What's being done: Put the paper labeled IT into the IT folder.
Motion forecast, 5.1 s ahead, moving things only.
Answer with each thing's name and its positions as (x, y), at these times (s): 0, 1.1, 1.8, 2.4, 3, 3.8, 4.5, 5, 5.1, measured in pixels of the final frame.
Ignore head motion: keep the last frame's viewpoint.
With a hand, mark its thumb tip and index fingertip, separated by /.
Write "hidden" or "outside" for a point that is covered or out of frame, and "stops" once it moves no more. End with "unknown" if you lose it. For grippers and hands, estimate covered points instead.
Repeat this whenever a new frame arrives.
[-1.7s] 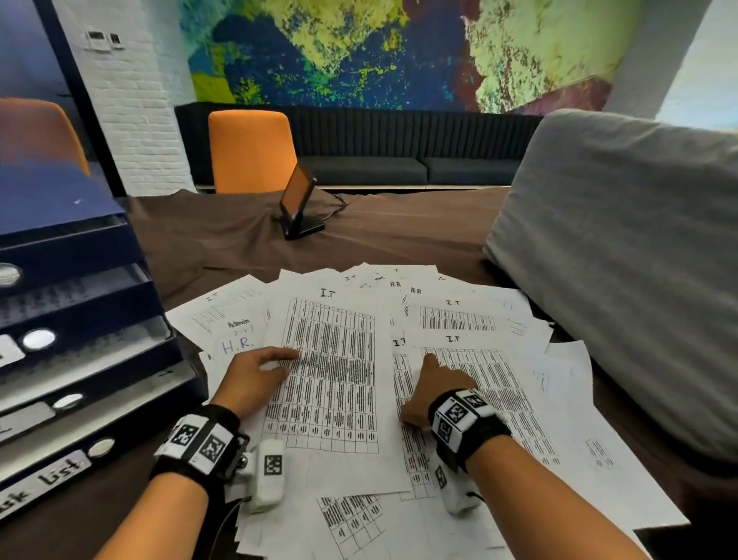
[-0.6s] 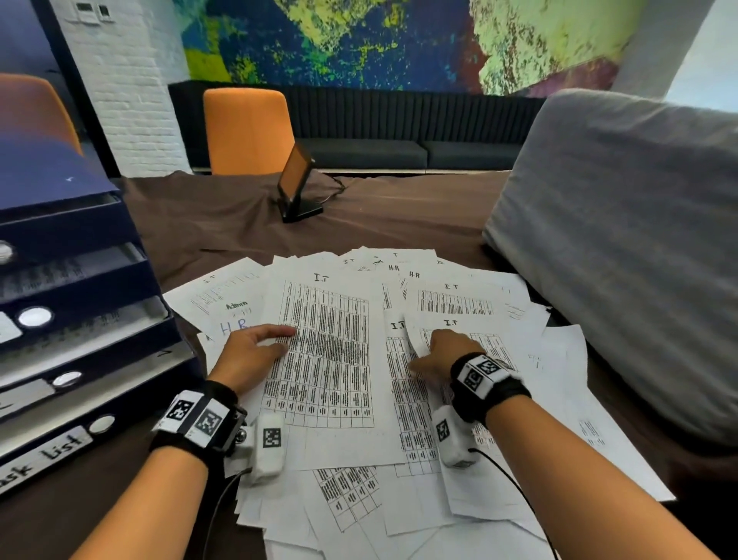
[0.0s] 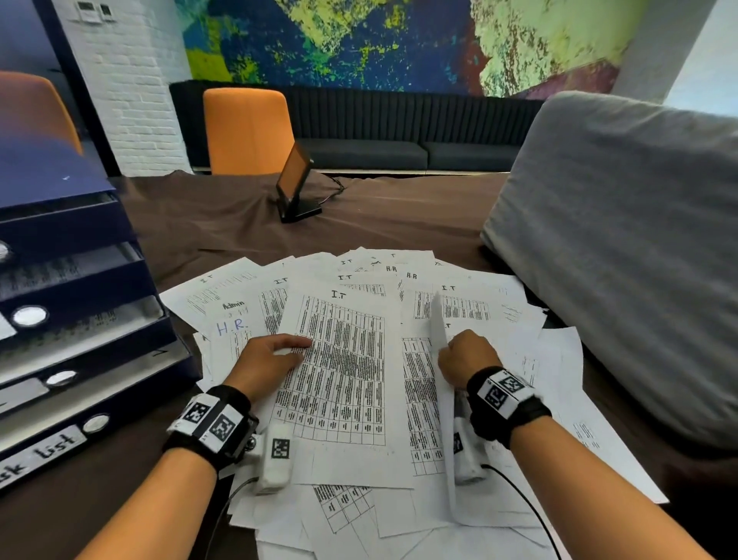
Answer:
stack of IT papers: (337, 375) (322, 369) (300, 357) (305, 362) (306, 362) (341, 343) (315, 372) (313, 367) (312, 363)
printed sheet labeled IT: (467, 398) (450, 393) (450, 393) (450, 393) (448, 407) (340, 339) (314, 372) (313, 367) (311, 363)
printed sheet labeled IT: hidden hidden hidden hidden hidden (450, 406) (450, 406) (441, 404) (434, 400)
left hand: (303, 357)/(315, 343) (283, 355)/(298, 340) (265, 347)/(275, 332) (265, 352)/(277, 337) (271, 351)/(281, 339) (304, 314)/(304, 314) (278, 360)/(272, 359) (277, 357)/(273, 355) (277, 356)/(277, 355)
right hand: (447, 353)/(453, 363) (390, 383)/(416, 368) (387, 355)/(395, 321) (384, 354)/(383, 316) (415, 315)/(410, 315) (364, 256)/(395, 210) (447, 344)/(477, 335) (478, 377)/(501, 371) (478, 374)/(490, 373)

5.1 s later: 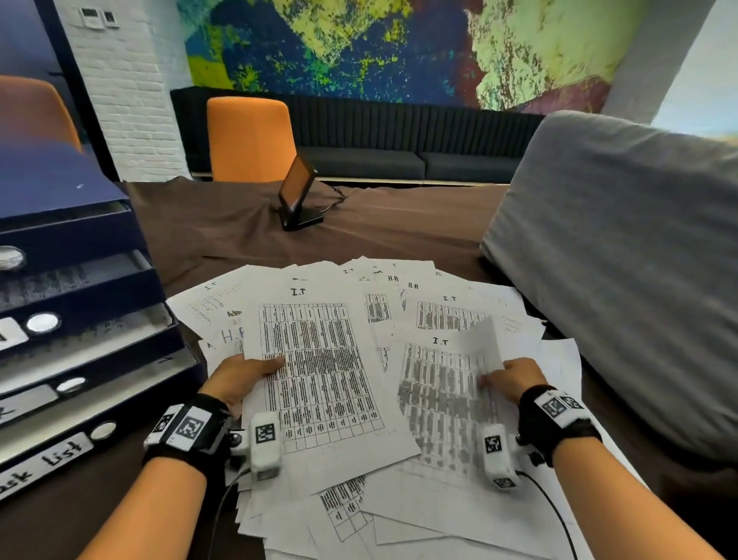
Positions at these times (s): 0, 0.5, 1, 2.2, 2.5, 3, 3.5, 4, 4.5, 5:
stack of IT papers: (317, 372) (299, 375) (328, 393) (300, 395) (305, 394) (342, 425) (324, 398) (319, 396) (363, 405) (281, 371)
printed sheet labeled IT: (317, 372) (299, 375) (328, 393) hidden hidden hidden hidden hidden hidden hidden
printed sheet labeled IT: (442, 410) (404, 381) (427, 366) (301, 394) (306, 394) (347, 425) (329, 397) (315, 395) hidden hidden
printed sheet labeled IT: hidden hidden hidden (423, 411) (418, 412) (452, 404) (459, 356) (392, 365) (372, 395) (280, 368)
left hand: (283, 364)/(283, 363) (274, 335)/(298, 338) (295, 365)/(296, 357) (254, 375)/(257, 371) (257, 375)/(259, 368) (296, 365)/(256, 332) (277, 374)/(277, 336) (296, 328)/(308, 349) (324, 349)/(324, 365) (223, 370)/(236, 328)
right hand: (480, 384)/(491, 383) (441, 340)/(435, 337) (459, 334)/(454, 331) (446, 371)/(490, 353) (449, 402)/(458, 391) (464, 412)/(466, 401) (497, 369)/(494, 365) (438, 359)/(440, 367) (414, 390)/(416, 384) (439, 365)/(454, 364)

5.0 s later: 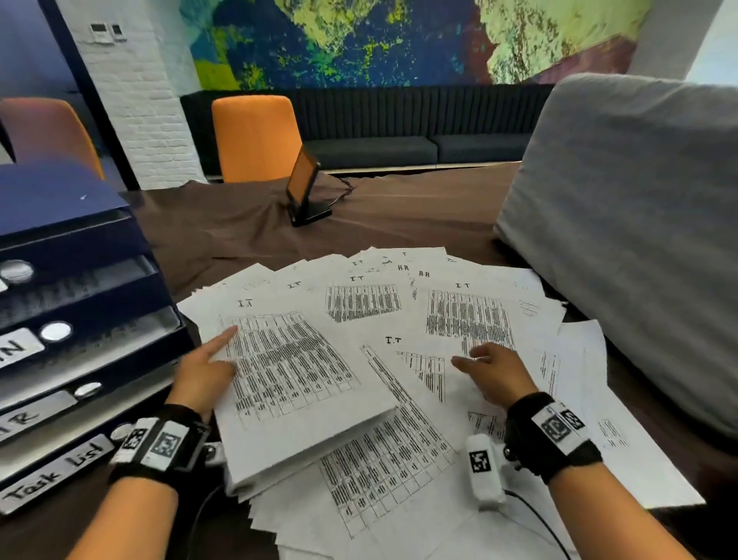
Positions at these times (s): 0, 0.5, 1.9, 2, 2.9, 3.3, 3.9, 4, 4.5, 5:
stack of IT papers: (291, 367) (305, 395) (324, 402) (326, 402) (315, 394) (307, 394) (295, 381) (298, 381) (317, 408) (286, 355)
printed sheet labeled IT: (291, 364) (306, 391) (324, 401) (327, 401) hidden hidden hidden hidden hidden hidden
printed sheet labeled IT: (381, 445) (381, 445) (410, 332) (409, 323) (314, 392) (305, 393) (292, 380) (295, 379) (298, 403) hidden
printed sheet labeled IT: (421, 387) (421, 387) (421, 387) (421, 387) (421, 387) (406, 416) (467, 325) (489, 315) (386, 371) (285, 349)
left hand: (232, 369)/(243, 327) (256, 394)/(271, 369) (290, 362)/(289, 360) (288, 358)/(287, 361) (275, 386)/(291, 364) (264, 396)/(277, 374) (244, 378)/(255, 345) (246, 378)/(259, 344) (299, 343)/(307, 353) (219, 368)/(229, 328)
right hand: (451, 355)/(467, 352) (404, 406)/(434, 372) (468, 327)/(460, 326) (465, 323)/(456, 322) (438, 334)/(445, 332) (426, 358)/(437, 368) (509, 327)/(508, 322) (529, 317)/(528, 311) (425, 344)/(423, 360) (461, 338)/(497, 331)

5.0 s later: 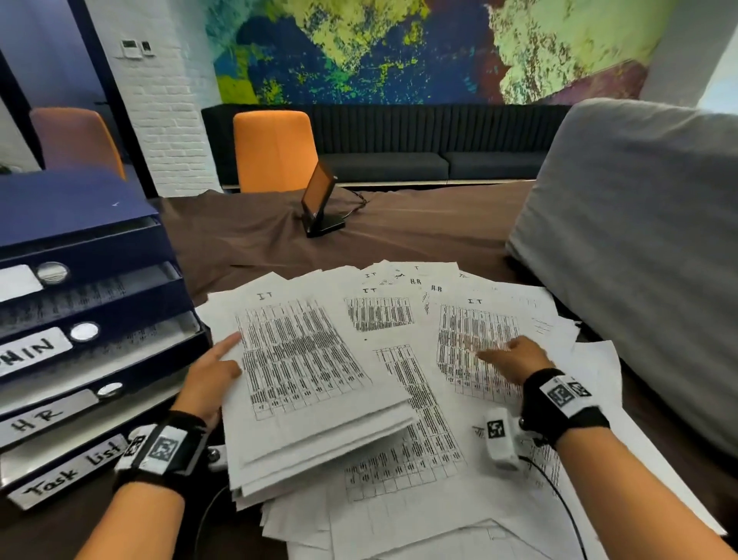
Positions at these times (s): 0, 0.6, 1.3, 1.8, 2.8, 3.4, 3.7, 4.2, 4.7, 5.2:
stack of IT papers: (300, 364) (331, 400) (328, 396) (334, 417) (346, 393) (336, 398) (329, 408) (329, 385) stops
printed sheet labeled IT: (300, 358) (331, 397) (328, 393) hidden hidden hidden hidden hidden hidden hidden
printed sheet labeled IT: (404, 421) (418, 411) (487, 309) (356, 401) (345, 389) (336, 395) (325, 403) hidden hidden hidden
printed sheet labeled IT: (479, 349) (479, 349) (479, 349) (479, 349) (484, 333) (464, 294) (407, 331) (327, 381) (318, 381) (320, 382)
printed sheet labeled IT: (378, 313) (378, 313) (378, 313) (378, 313) (378, 313) (378, 313) (378, 313) (378, 313) (370, 316) (428, 264)
left hand: (235, 373)/(246, 335) (265, 396)/(287, 361) (266, 394)/(288, 371) (304, 374)/(296, 369) (294, 389)/(296, 361) (279, 393)/(300, 373) (287, 367)/(300, 370) (281, 397)/(288, 373) (277, 393)/(267, 346) (272, 381)/(277, 358)
right hand: (474, 353)/(510, 349) (406, 407)/(448, 369) (538, 295)/(541, 300) (396, 357)/(401, 378) (532, 353)/(541, 349) (514, 325)/(503, 324) (458, 357)/(452, 366) (415, 336)/(430, 351) (429, 341)/(429, 343) (497, 292)/(496, 288)

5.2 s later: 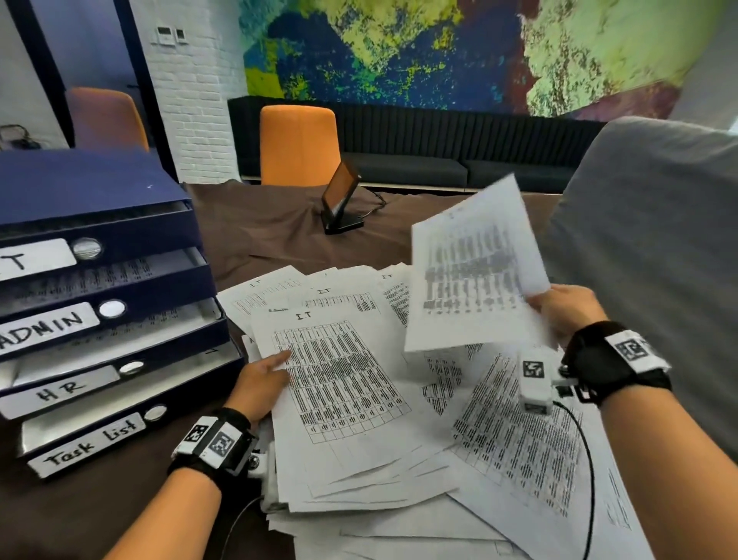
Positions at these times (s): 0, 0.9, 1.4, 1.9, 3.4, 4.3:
stack of IT papers: (340, 381) (319, 391) (322, 390) (328, 400) (401, 161) (440, 237)
printed sheet labeled IT: (470, 271) (319, 389) (321, 386) (322, 400) hidden hidden
printed sheet labeled IT: (344, 306) (344, 306) (393, 288) (374, 317) (406, 159) (454, 233)
left hand: (286, 374)/(292, 351) (258, 389)/(274, 358) (268, 394)/(286, 358) (279, 369)/(285, 364) (343, 207)/(355, 212) (383, 218)/(384, 201)
right hand: (519, 304)/(518, 301) (399, 354)/(435, 338) (447, 324)/(445, 331) (425, 352)/(424, 355) (486, 195)/(489, 181) (491, 232)/(493, 209)

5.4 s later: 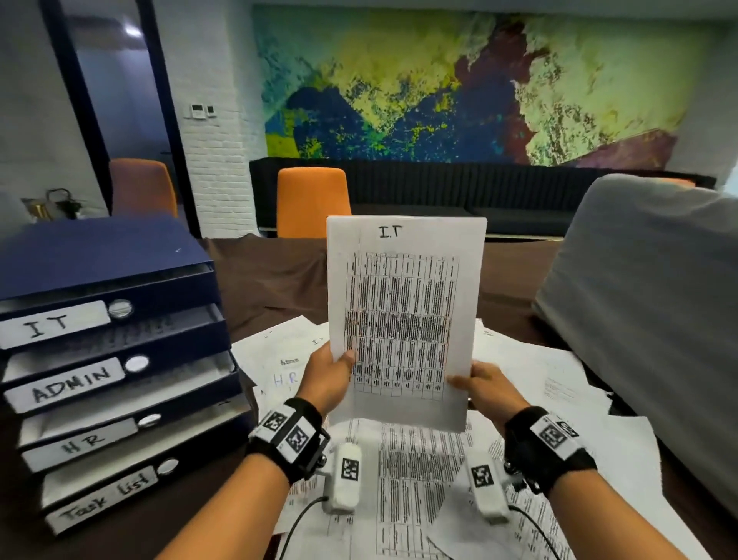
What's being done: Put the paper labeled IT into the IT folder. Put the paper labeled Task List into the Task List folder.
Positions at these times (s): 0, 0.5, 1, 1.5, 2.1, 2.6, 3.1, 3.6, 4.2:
stack of IT papers: (401, 321) (282, 323) (116, 355) (115, 338) (116, 296) (94, 288) (94, 288) hidden hidden
printed sheet labeled IT: (401, 321) (283, 323) (118, 355) (116, 338) hidden hidden hidden hidden hidden
left hand: (350, 348)/(353, 335) (219, 349)/(241, 329) outside/(30, 350) outside/(13, 329) outside/(28, 289) (50, 320)/(58, 312) (228, 375)/(237, 376) (382, 412)/(373, 401) (493, 476)/(457, 421)
right hand: (448, 379)/(440, 372) (360, 331)/(348, 302) (234, 328)/(216, 327) (230, 293)/(208, 295) (226, 249)/(215, 271) (187, 306)/(188, 311) (270, 383)/(270, 389) (444, 414)/(444, 419) (480, 436)/(477, 440)

